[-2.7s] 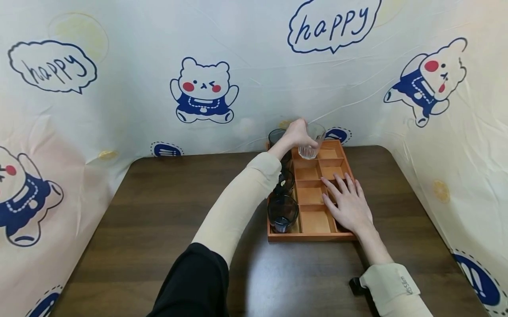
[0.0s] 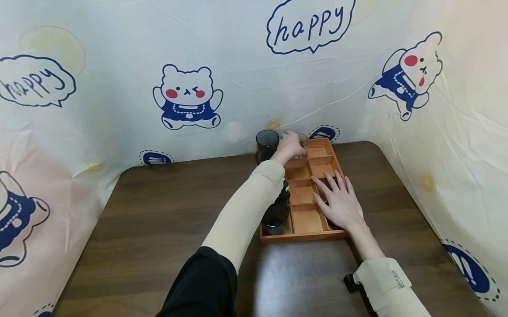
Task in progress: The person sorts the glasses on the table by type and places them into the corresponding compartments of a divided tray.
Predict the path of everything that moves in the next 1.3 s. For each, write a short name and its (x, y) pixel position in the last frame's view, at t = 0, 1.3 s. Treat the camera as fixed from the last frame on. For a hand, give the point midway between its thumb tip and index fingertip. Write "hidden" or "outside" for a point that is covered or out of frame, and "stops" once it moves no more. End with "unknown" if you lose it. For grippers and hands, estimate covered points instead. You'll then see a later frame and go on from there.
left hand: (291, 144) (238, 128)

